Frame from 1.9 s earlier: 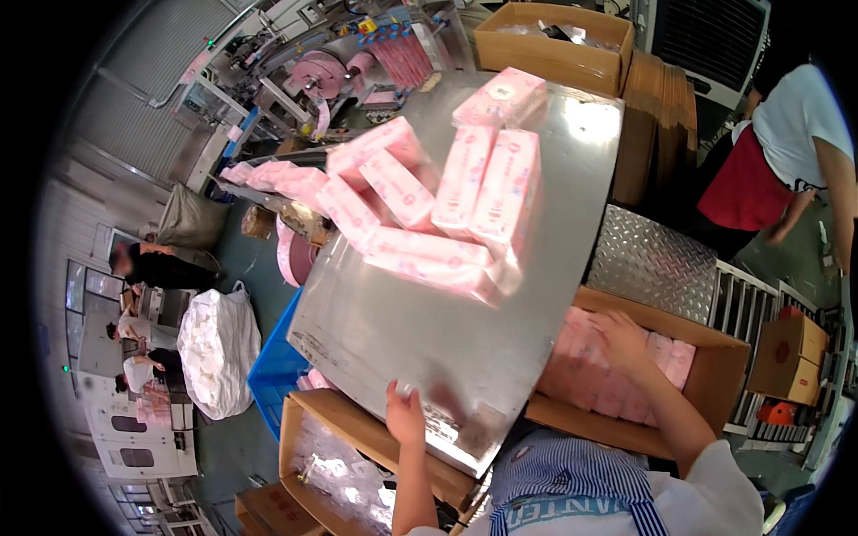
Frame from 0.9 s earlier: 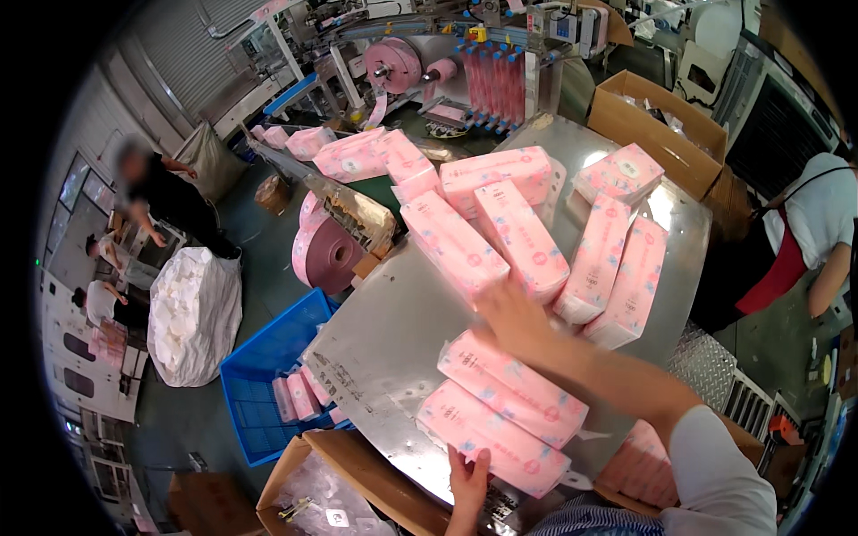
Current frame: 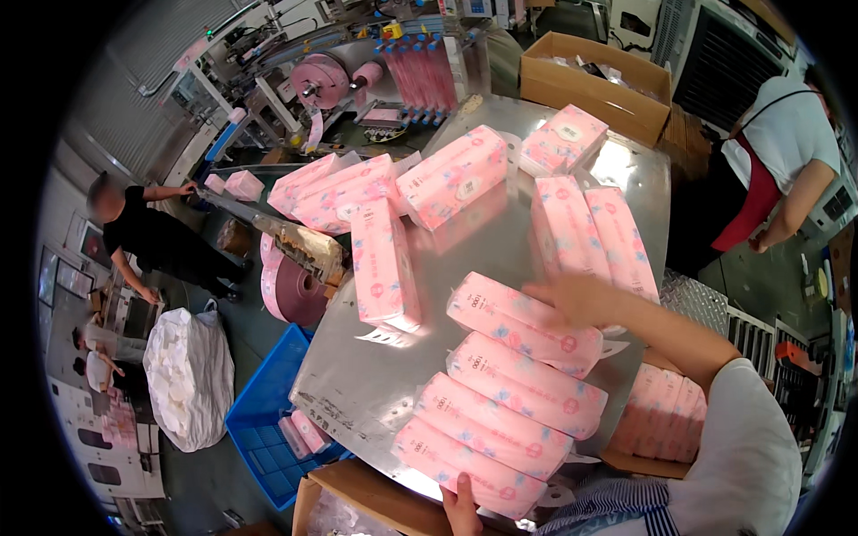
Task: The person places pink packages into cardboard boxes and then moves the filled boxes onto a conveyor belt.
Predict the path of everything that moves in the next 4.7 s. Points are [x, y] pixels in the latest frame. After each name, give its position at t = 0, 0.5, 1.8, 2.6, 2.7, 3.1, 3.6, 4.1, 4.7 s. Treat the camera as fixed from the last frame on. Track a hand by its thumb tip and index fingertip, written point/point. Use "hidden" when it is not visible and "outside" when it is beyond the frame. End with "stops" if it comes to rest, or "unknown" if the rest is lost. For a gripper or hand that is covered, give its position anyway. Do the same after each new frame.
brown cardboard box: [657, 422] [657, 422] [657, 422] [657, 422] [657, 422] [657, 422] [657, 422] [686, 410] [718, 414]
row of five pink tissue packs: [503, 395] [521, 367] [697, 424] [709, 430] [720, 430] [706, 424] [698, 422] [746, 416] [746, 416]
left hand: [464, 475]/[451, 468] [450, 461]/[441, 449] [627, 371]/[623, 382] [677, 433]/[658, 423] [686, 454]/[671, 427] [681, 449]/[675, 441] [672, 457]/[666, 448] [622, 379]/[612, 360] [713, 413]/[704, 390]
right hand: [547, 320]/[539, 262] [552, 269]/[544, 237] [741, 411]/[737, 406] [693, 447]/[696, 429] [697, 462]/[700, 444] [709, 463]/[722, 451] [686, 480]/[693, 464] [768, 423]/[770, 417] [737, 477]/[740, 448]

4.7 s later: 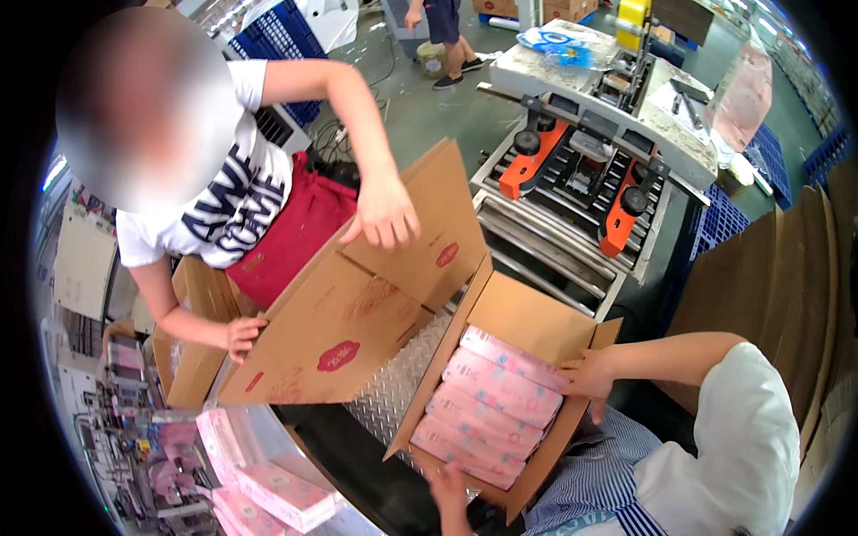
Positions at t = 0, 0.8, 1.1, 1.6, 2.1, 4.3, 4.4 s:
brown cardboard box: [499, 395] [512, 355] [533, 265] [554, 215] [578, 195] hidden hidden
left hand: [452, 467]/[431, 452] [457, 441]/[471, 424] [484, 336]/[476, 338] [508, 269]/[505, 273] [534, 403]/[543, 406] [552, 509]/[493, 525] outside
right hand: [590, 418]/[558, 388] [534, 323]/[523, 298] [548, 219]/[544, 197] [555, 236]/[558, 208] [585, 243]/[580, 227] unknown

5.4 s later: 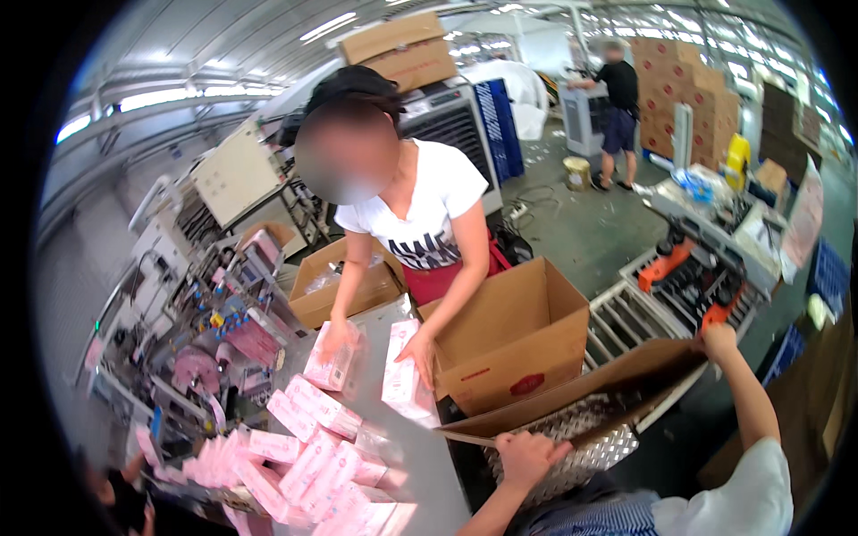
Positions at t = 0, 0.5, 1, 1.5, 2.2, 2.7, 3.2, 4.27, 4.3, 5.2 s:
brown cardboard box: [583, 399] [597, 421] [594, 421] [537, 442] [547, 437] [584, 438] [542, 446] stops
bunch of three pink tissue packs: hidden hidden hidden hidden [334, 497] [334, 497] [334, 497] [454, 502] [470, 500] [528, 473]
left hand: [567, 447]/[544, 457] [579, 457]/[578, 455] [575, 452]/[557, 431] [470, 458]/[439, 453] [489, 473]/[462, 474] [504, 484]/[487, 477] outside outside [397, 530]/[429, 535] [533, 490]/[519, 480]
right hand: [688, 351]/[698, 339] [668, 454]/[647, 431] [616, 393]/[616, 372] [639, 409]/[635, 418] [619, 399]/[611, 371] [666, 377]/[665, 373] [405, 444]/[384, 431] [469, 454]/[478, 455] [488, 447]/[500, 451] [560, 468]/[562, 452]

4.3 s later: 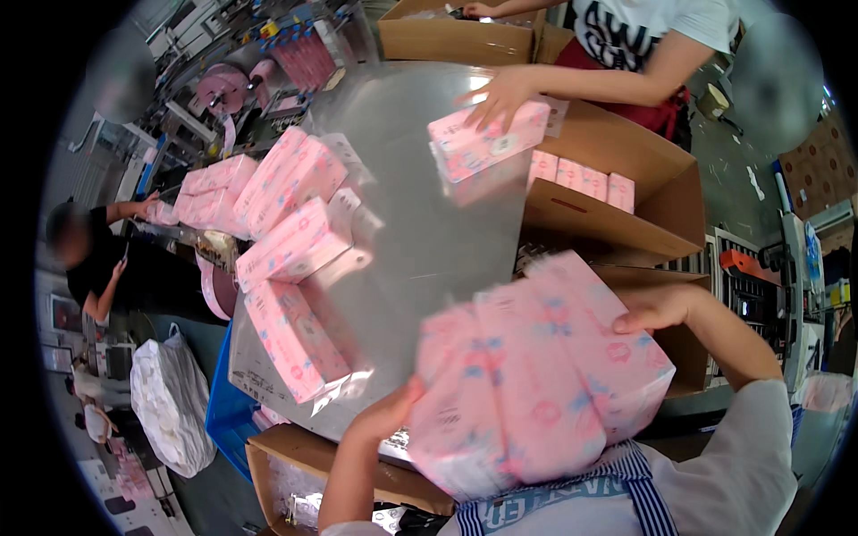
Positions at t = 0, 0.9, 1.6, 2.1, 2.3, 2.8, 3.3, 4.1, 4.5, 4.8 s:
bunch of three pink tissue packs: [534, 375] [545, 338] [557, 338] stops
pair of pink tissue packs: [295, 292] [295, 292] [321, 303] [372, 326] [465, 312] [658, 328] [619, 343] [622, 335] stops
pink tissue pack: hidden hidden [326, 243] [326, 243] [326, 243] [326, 243] [326, 243] [326, 243] [326, 243] [467, 286]
small clear plastic packet: hidden hidden hidden hidden hidden hidden hidden [320, 498] [311, 519] [460, 428]
left hand: [419, 373]/[442, 381] [547, 366]/[537, 343] [377, 382]/[324, 381] [404, 378]/[377, 358] [473, 398]/[448, 365] [623, 342]/[610, 343] [382, 395]/[362, 398] [334, 489]/[327, 495] [311, 507]/[319, 513] [449, 402]/[448, 403]
right hand: [610, 333]/[594, 333] [572, 355]/[581, 338] [340, 271]/[335, 222] [435, 335]/[415, 288] [539, 370]/[532, 298] [638, 366]/[664, 326] [619, 310]/[619, 296] [593, 351]/[588, 344] [566, 350]/[560, 347] [513, 331]/[509, 305]

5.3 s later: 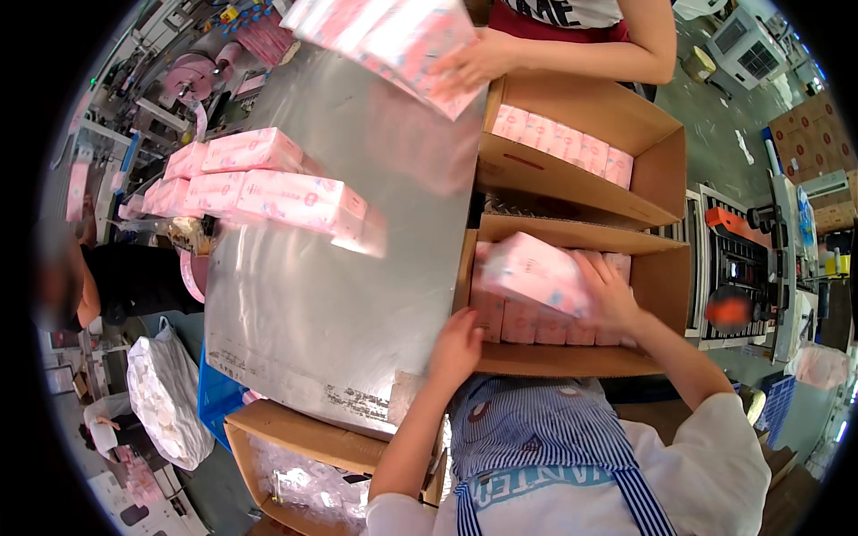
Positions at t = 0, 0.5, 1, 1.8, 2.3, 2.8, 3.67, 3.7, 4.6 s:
pink tissue pack: [539, 275] [490, 297] stops
row of four pink tissue packs: hidden [341, 206] [410, 251] [367, 222] [322, 214] [283, 290] [290, 278] [299, 279] [614, 310]
left hand: [478, 329]/[474, 314] [356, 209]/[337, 193] [421, 282]/[423, 259] [336, 179]/[333, 177] [290, 225]/[285, 225] [289, 333]/[273, 323] [290, 367]/[282, 334] [298, 377]/[289, 341] [524, 313]/[516, 291]
right hand: [576, 313]/[579, 252] [506, 305]/[515, 285] [558, 329]/[557, 321] [562, 351]/[562, 348] [404, 221]/[419, 179] [311, 147]/[294, 108] [423, 260]/[420, 213] [433, 272]/[428, 224] [626, 319]/[644, 307]

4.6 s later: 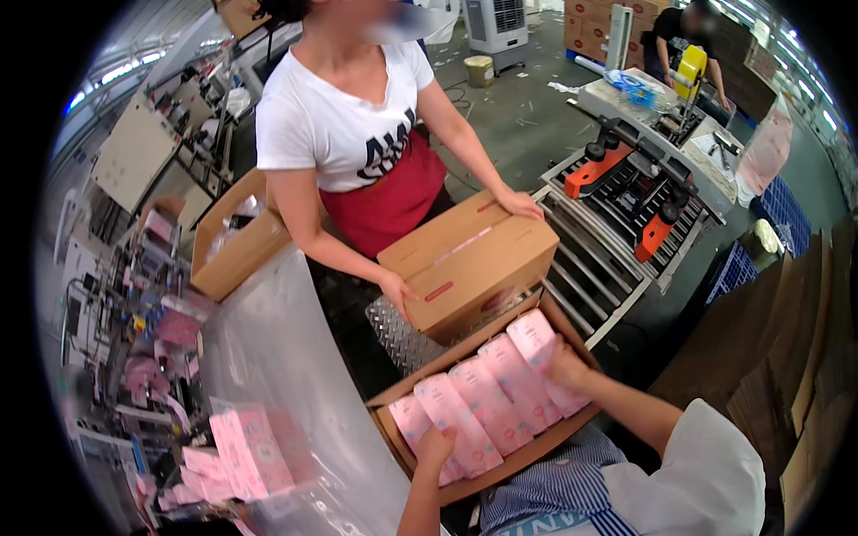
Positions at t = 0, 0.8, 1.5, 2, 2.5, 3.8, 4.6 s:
brown cardboard box: [489, 399] [507, 389] [543, 362] [533, 360] [547, 354] [628, 191] [750, 229]
row of four pink tissue packs: [499, 391] [545, 352] [545, 352] [545, 352] hidden hidden hidden
left hand: [461, 432]/[448, 419] [464, 436]/[443, 416] [514, 415]/[488, 397] [498, 417]/[458, 414] [486, 413]/[475, 412] [515, 398]/[524, 401] [370, 237]/[383, 271]
right hand: [546, 366]/[555, 342] [597, 334]/[595, 330] [601, 400]/[581, 368] [518, 317]/[518, 295] [581, 295]/[596, 279] [625, 254]/[628, 238] unknown

